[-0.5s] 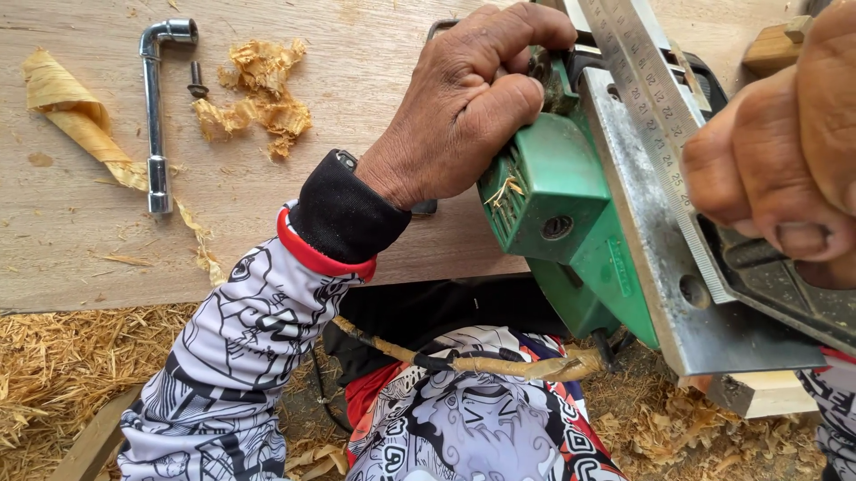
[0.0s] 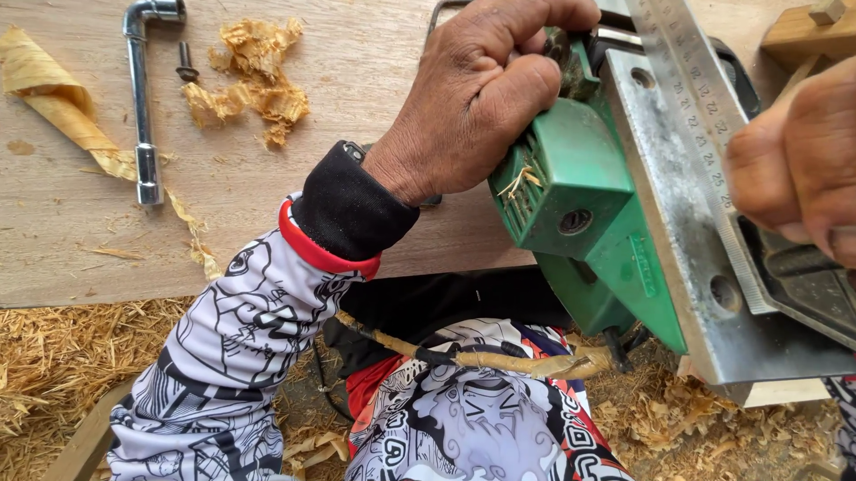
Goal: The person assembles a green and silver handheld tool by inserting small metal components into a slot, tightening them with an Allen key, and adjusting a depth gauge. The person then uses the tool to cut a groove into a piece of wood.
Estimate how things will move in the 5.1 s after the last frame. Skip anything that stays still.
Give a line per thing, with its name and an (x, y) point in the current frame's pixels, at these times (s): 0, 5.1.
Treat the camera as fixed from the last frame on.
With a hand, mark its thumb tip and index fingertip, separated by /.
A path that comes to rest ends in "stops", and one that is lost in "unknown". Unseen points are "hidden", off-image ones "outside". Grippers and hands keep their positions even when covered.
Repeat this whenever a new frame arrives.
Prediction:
green and silver electric planer: (662, 174) (624, 162)
left hand: (538, 71)/(580, 32) (513, 83)/(516, 78)

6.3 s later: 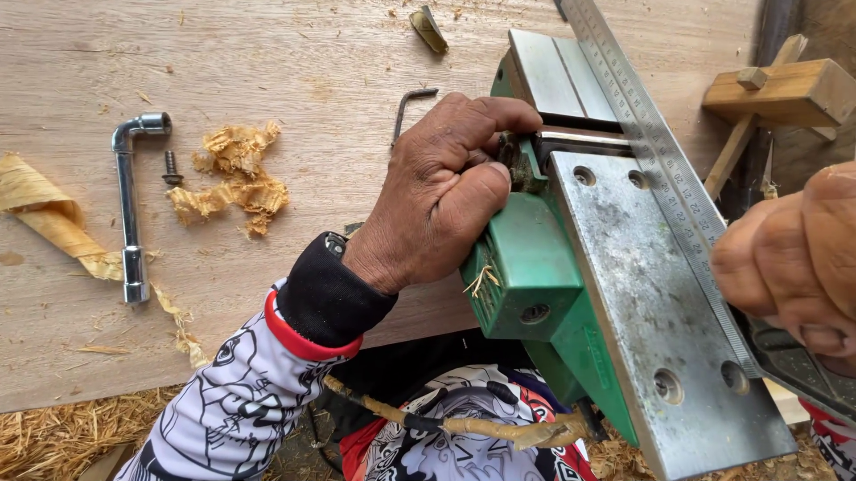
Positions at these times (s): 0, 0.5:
steel combination square with black head: (665, 174) (617, 195)
right hand: (852, 310)/outside (805, 335)/(810, 329)

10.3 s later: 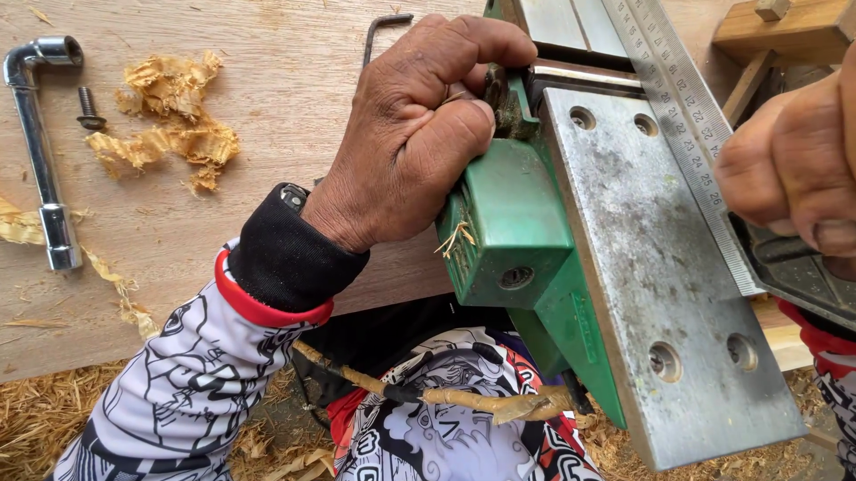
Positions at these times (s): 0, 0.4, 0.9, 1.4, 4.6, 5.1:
green and silver electric planer: (602, 207) (605, 212) (598, 209) (600, 212) (539, 190) (553, 199)
left hand: (471, 113)/(510, 70) (475, 115)/(513, 72) (471, 118)/(510, 72) (471, 117)/(508, 75) (451, 131)/(476, 72) (458, 133)/(480, 76)
right hand: outside outside outside (852, 250)/outside unknown

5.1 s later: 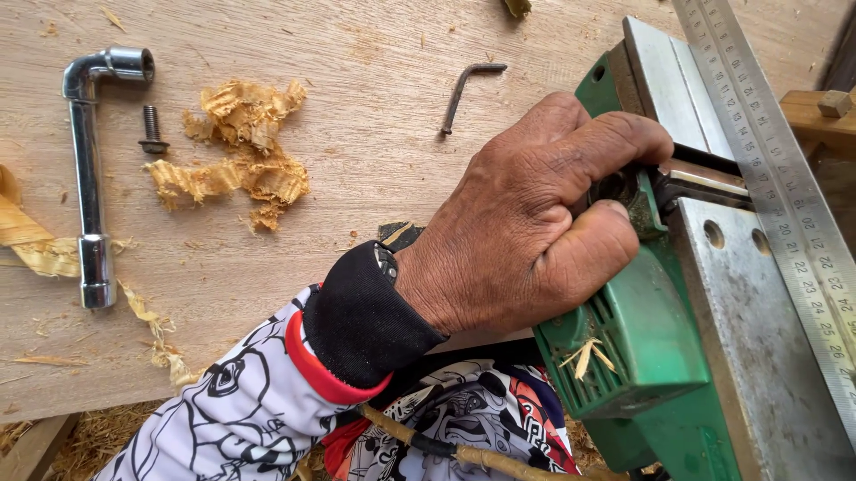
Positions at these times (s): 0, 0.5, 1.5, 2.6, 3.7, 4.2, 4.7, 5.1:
green and silver electric planer: (722, 321) (703, 331) (690, 318) (681, 320) (671, 293) (654, 281) (666, 281) (728, 273)
steel combination square with black head: hidden (733, 219) (706, 219) (757, 25) (733, 50) stops
left hand: (603, 219)/(640, 163) (590, 219)/(636, 167) (595, 216)/(630, 173) (575, 214)/(639, 155) (686, 197)/(701, 58) (728, 177)/(762, 90) (724, 179)/(718, 167) (724, 187)/(718, 173)

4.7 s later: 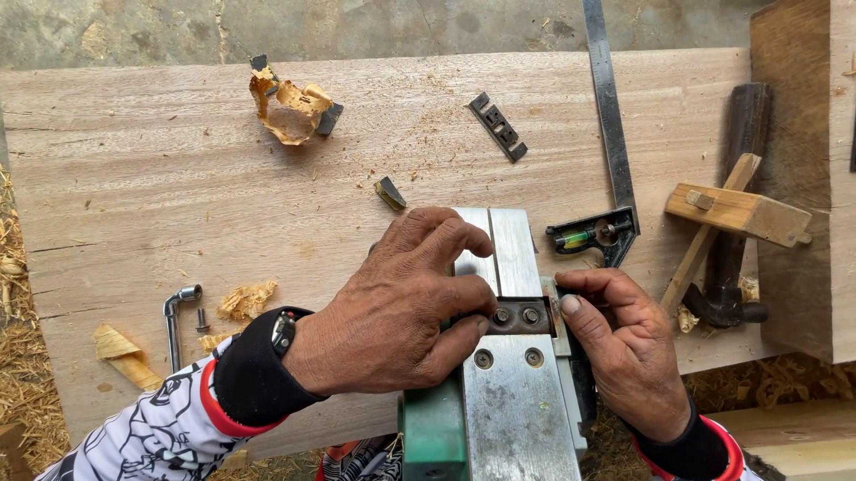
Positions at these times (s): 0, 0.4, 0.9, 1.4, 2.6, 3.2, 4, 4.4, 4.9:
left hand: (473, 331)/(479, 319) (475, 336)/(480, 323) (472, 337)/(471, 321) (471, 336)/(468, 323) stops
right hand: (569, 303)/(559, 283) (557, 318)/(552, 288) (510, 327)/(508, 311) (513, 324)/(510, 311) (506, 325)/(510, 308) (507, 324)/(509, 309) (507, 328)/(506, 310) (510, 328)/(510, 313) (507, 325)/(514, 314)

